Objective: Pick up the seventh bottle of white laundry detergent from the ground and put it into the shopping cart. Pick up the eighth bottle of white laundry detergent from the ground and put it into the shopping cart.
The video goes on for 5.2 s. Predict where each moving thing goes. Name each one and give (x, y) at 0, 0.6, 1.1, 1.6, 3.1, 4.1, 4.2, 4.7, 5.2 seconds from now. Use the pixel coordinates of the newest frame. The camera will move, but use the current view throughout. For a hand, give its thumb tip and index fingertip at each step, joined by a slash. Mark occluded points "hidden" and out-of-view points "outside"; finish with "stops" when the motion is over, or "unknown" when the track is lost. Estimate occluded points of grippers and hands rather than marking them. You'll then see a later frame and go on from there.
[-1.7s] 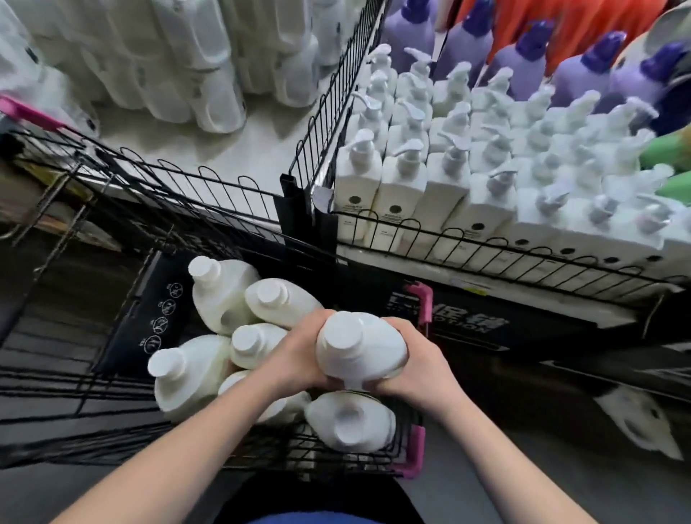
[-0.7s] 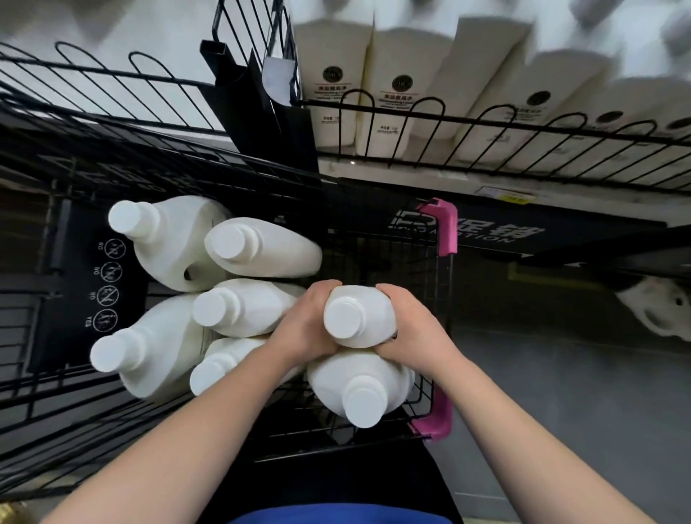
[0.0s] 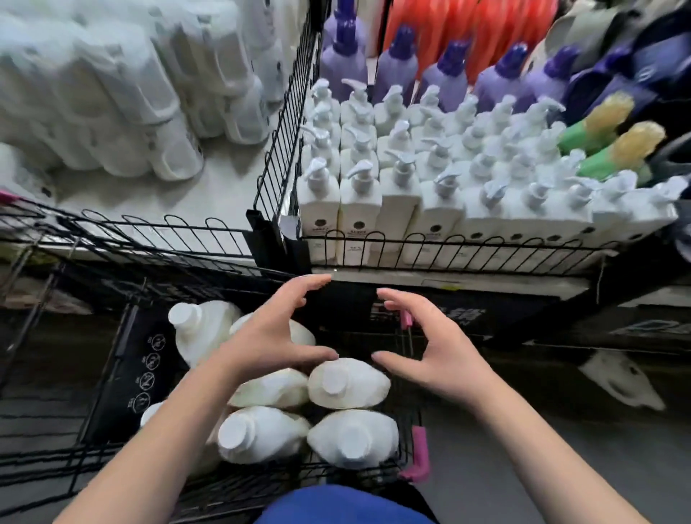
white laundry detergent bottle: (623, 379) (623, 379) (623, 379) (623, 379) (623, 379) (638, 416) (647, 428) (667, 433) outside
left hand: (337, 354)/(332, 278) (464, 386)/(474, 278) outside outside (670, 393)/(676, 384) (658, 411)/(633, 386) (663, 417)/(632, 392) (677, 423)/(654, 405) outside
right hand: (375, 355)/(381, 290) (512, 397)/(556, 326) outside outside (670, 399)/(664, 411) (662, 420)/(656, 422) (673, 423)/(664, 427) (686, 424)/(686, 437) outside

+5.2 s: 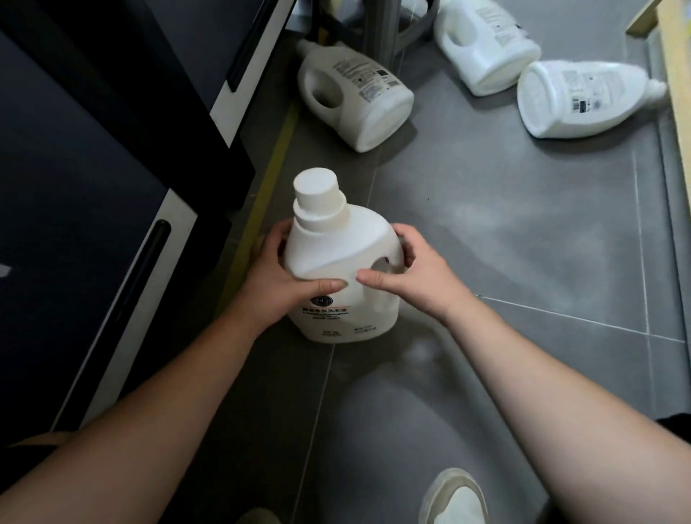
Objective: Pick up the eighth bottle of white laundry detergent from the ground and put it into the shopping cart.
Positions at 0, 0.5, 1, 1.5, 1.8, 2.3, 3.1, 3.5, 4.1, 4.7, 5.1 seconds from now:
white laundry detergent bottle: (343, 268) (352, 302) (346, 300) hidden hidden hidden hidden hidden hidden hidden hidden
left hand: (342, 284)/(303, 220) (348, 345)/(336, 257) (349, 351)/(336, 265) unknown
right hand: (355, 279)/(376, 232) (367, 344)/(366, 272) (355, 347)/(360, 272) unknown

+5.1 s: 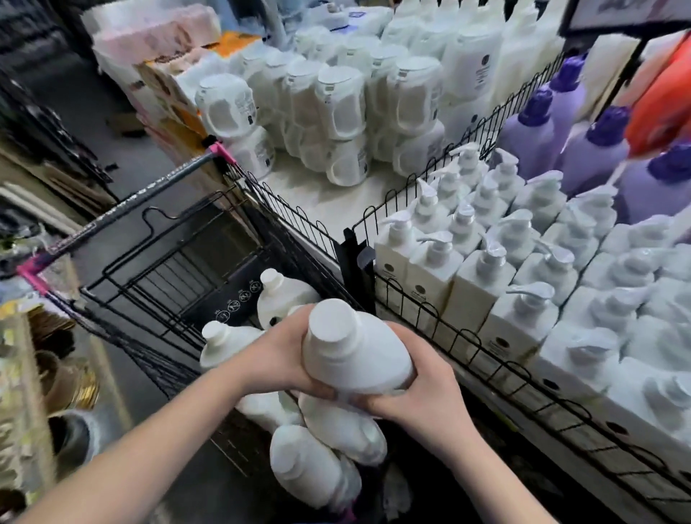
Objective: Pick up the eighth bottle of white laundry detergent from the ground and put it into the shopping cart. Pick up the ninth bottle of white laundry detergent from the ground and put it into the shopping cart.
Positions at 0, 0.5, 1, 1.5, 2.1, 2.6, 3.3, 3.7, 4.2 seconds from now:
white laundry detergent bottle: (358, 354) (366, 363) (374, 389) (371, 395) (382, 391) (382, 391) hidden hidden hidden
left hand: (339, 396)/(342, 320) (354, 369)/(364, 337) (363, 386)/(370, 360) (352, 391)/(368, 342) (353, 349)/(377, 285) outside unknown
right hand: (353, 409)/(373, 332) (352, 375)/(377, 330) (356, 381)/(379, 364) (352, 385)/(383, 358) (386, 367)/(425, 322) outside unknown

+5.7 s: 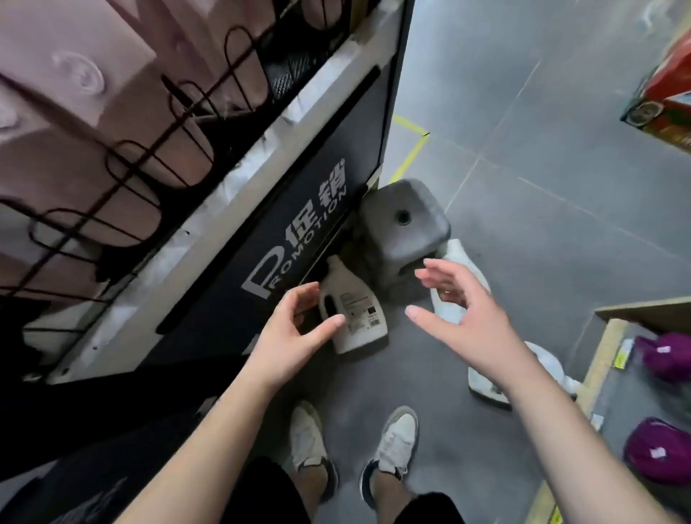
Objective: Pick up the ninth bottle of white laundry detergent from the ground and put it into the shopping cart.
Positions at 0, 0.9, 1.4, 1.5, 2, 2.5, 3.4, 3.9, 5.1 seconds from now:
white laundry detergent bottle: (352, 309) (350, 311) (352, 343) (353, 342) (355, 349) (351, 304) (358, 312) (364, 228) hidden
left hand: (344, 319)/(322, 285) (350, 324)/(322, 321) (348, 328)/(322, 323) (348, 318)/(326, 312) (350, 325)/(329, 316) (348, 309)/(329, 282) (351, 336)/(345, 295) (321, 365)/(282, 93) unknown
right hand: (409, 315)/(421, 268) (352, 318)/(373, 307) (357, 330)/(375, 327) (357, 323)/(372, 321) (355, 330)/(371, 328) (358, 314)/(374, 287) (364, 339)/(371, 296) (396, 375)/(460, 161) unknown

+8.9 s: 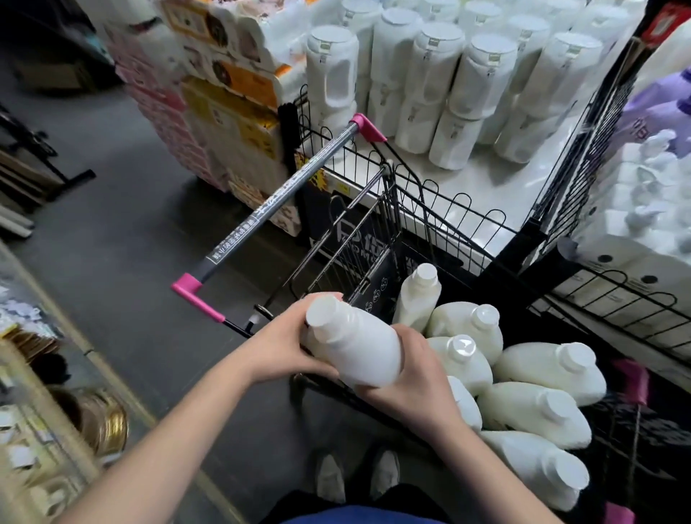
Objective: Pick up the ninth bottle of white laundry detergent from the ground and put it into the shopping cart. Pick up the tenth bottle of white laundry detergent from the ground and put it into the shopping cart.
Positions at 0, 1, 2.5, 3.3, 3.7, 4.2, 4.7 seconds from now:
white laundry detergent bottle: (354, 344) (338, 340) hidden hidden hidden hidden hidden
left hand: (338, 377)/(341, 297) (326, 352)/(317, 282) outside unknown
right hand: (353, 387)/(382, 346) (342, 383)/(367, 316) unknown

